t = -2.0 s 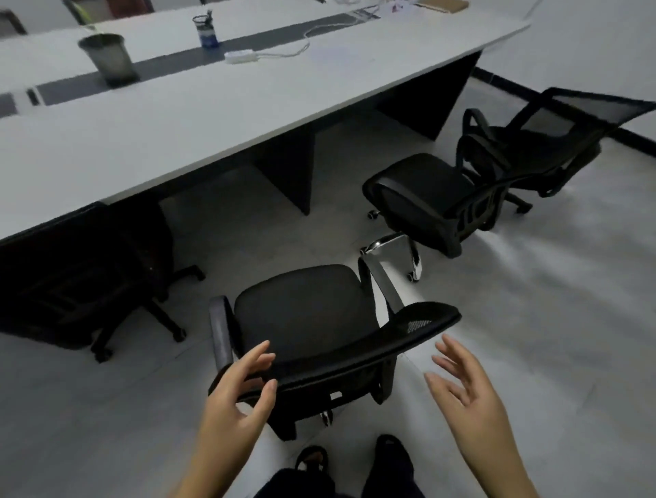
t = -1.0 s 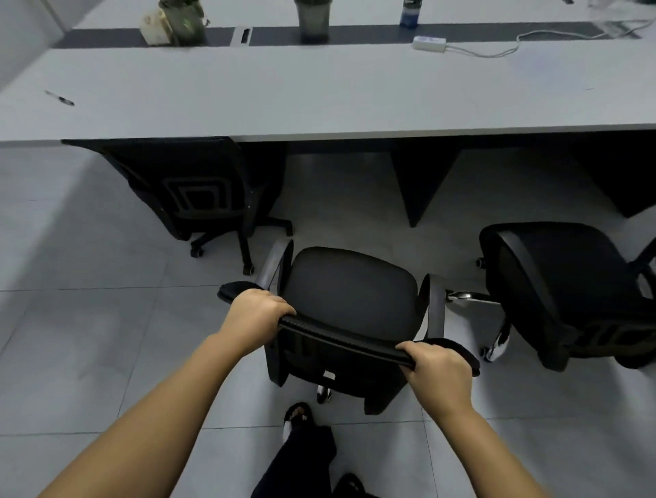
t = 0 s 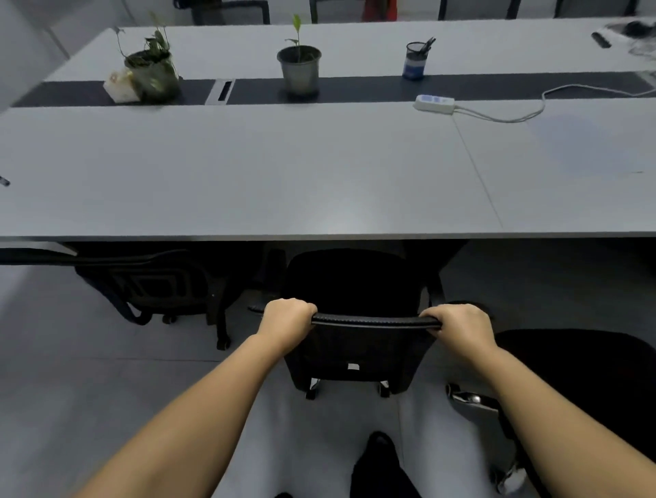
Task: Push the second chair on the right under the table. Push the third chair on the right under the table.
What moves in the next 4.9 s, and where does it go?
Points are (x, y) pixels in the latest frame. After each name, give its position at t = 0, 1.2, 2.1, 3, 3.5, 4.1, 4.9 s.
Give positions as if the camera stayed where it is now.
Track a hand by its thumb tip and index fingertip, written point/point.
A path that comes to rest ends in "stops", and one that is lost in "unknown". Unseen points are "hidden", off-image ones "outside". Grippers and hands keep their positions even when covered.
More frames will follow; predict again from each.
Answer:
black office chair with chrome base: (359, 323) (351, 283) (360, 286) stops
black mesh office chair with chrome base: (589, 390) (589, 390) (589, 390) (589, 390) (589, 390) (602, 437) (586, 357)
left hand: (310, 316)/(305, 318) (324, 247)/(327, 231) (471, 365)/(499, 345) outside outside outside outside
right hand: (427, 322)/(417, 316) (400, 248)/(397, 219) outside unknown

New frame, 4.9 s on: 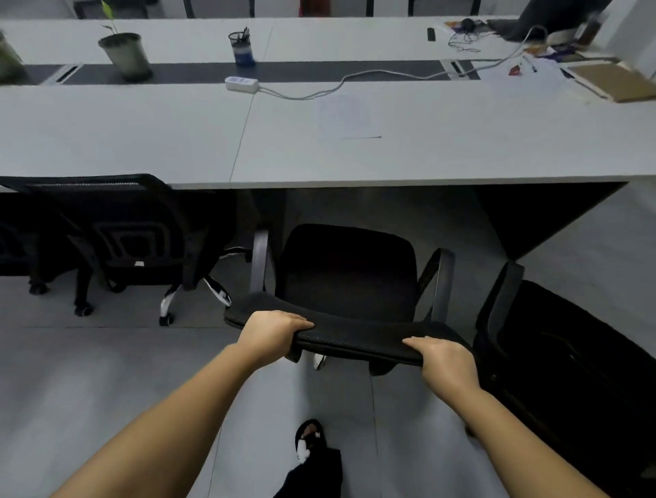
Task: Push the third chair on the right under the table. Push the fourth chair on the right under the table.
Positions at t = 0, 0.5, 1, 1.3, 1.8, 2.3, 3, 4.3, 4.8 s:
black mesh office chair with chrome base: (348, 300) (343, 262) (353, 238) (349, 237) (351, 234) (346, 227) stops
black office chair with black base: (576, 375) (576, 375) (576, 375) (576, 375) (576, 375) (576, 375) (576, 375) (565, 386) (557, 358)
left hand: (295, 335)/(317, 316) (291, 250)/(314, 241) (315, 204)/(333, 195) (317, 193)/(335, 186) (332, 198)/(336, 183) (302, 191)/(308, 167) (525, 380)/(553, 355) (612, 388)/(640, 389) outside
right hand: (427, 382)/(405, 354) (411, 292)/(390, 273) (414, 199)/(394, 192) (413, 196)/(394, 190) (397, 199)/(397, 175) (442, 228)/(463, 200) outside outside outside

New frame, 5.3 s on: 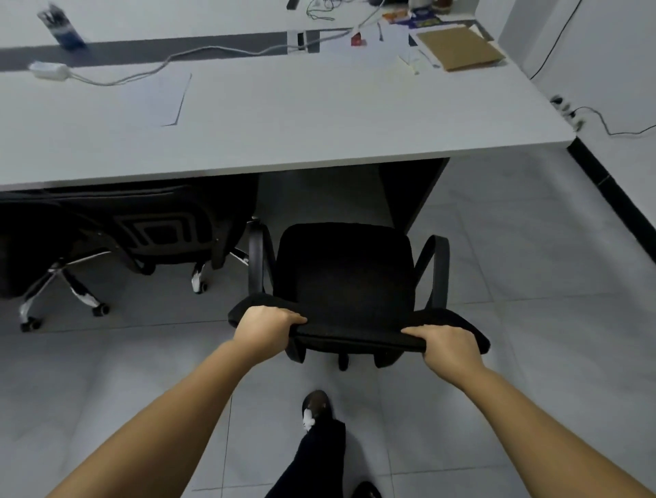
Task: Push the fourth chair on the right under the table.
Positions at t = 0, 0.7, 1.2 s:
black office chair with black base: (348, 296) (348, 228) (356, 211)
left hand: (290, 320)/(311, 308) (293, 202)/(311, 196) (316, 168)/(330, 160)
right hand: (425, 338)/(399, 322) (402, 211)/(381, 203) (413, 164)/(391, 161)

